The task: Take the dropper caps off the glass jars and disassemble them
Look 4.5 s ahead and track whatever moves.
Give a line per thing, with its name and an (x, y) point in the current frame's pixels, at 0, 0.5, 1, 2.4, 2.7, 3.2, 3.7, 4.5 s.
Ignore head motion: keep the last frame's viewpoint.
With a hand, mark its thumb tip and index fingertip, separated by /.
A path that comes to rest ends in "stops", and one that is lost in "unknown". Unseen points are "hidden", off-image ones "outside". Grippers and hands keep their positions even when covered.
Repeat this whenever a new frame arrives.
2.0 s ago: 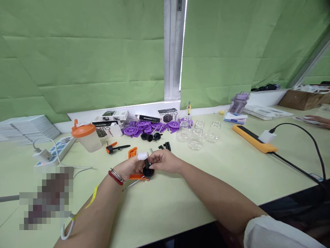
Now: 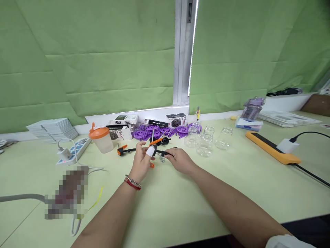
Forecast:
black pump cap with nozzle, orange lever and tube: (155, 149) (152, 149) (131, 136) (129, 146) (130, 152) stops
black round cap with clear tube: (153, 140) (153, 140) (153, 140) (153, 140) (153, 140) (142, 140) (126, 139) (121, 147)
orange plastic lever: (151, 165) (151, 165) (151, 165) (151, 165) (151, 165) (151, 165) (143, 158) (138, 156)
left hand: (154, 149)/(149, 144) (154, 150)/(153, 147) (133, 138)/(129, 138) (135, 146)/(130, 145) (149, 142)/(153, 133) (147, 135)/(151, 130) (134, 143)/(126, 132) (127, 144)/(125, 144)
right hand: (165, 155)/(165, 160) (163, 157)/(161, 155) (164, 157)/(162, 149) (164, 159)/(162, 157) (162, 162)/(162, 161) (163, 162)/(161, 160) (151, 170)/(145, 168) (136, 166)/(134, 167)

